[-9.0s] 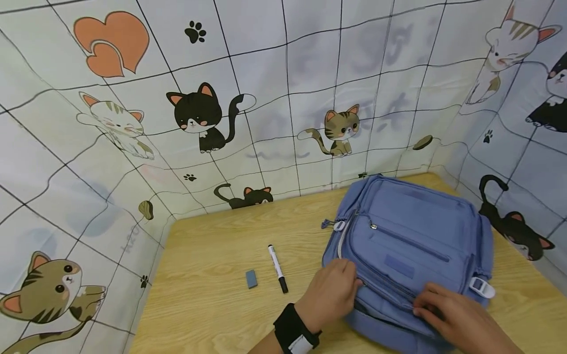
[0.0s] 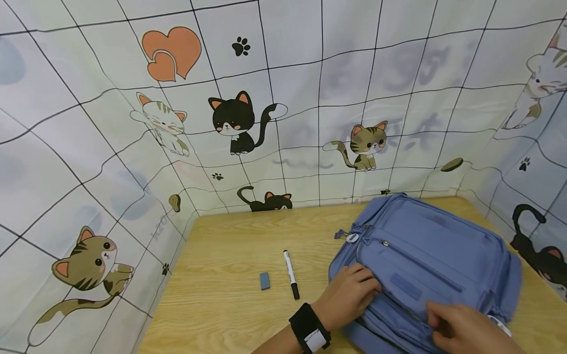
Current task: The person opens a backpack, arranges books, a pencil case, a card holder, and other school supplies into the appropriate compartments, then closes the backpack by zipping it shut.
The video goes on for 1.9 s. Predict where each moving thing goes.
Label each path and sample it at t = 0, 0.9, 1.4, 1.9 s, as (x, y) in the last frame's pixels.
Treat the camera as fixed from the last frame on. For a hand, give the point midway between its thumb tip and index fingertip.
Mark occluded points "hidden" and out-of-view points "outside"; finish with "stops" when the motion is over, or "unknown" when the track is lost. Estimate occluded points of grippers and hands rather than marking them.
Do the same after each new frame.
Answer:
right hand: (438, 333) (484, 339) (505, 317) (502, 305)

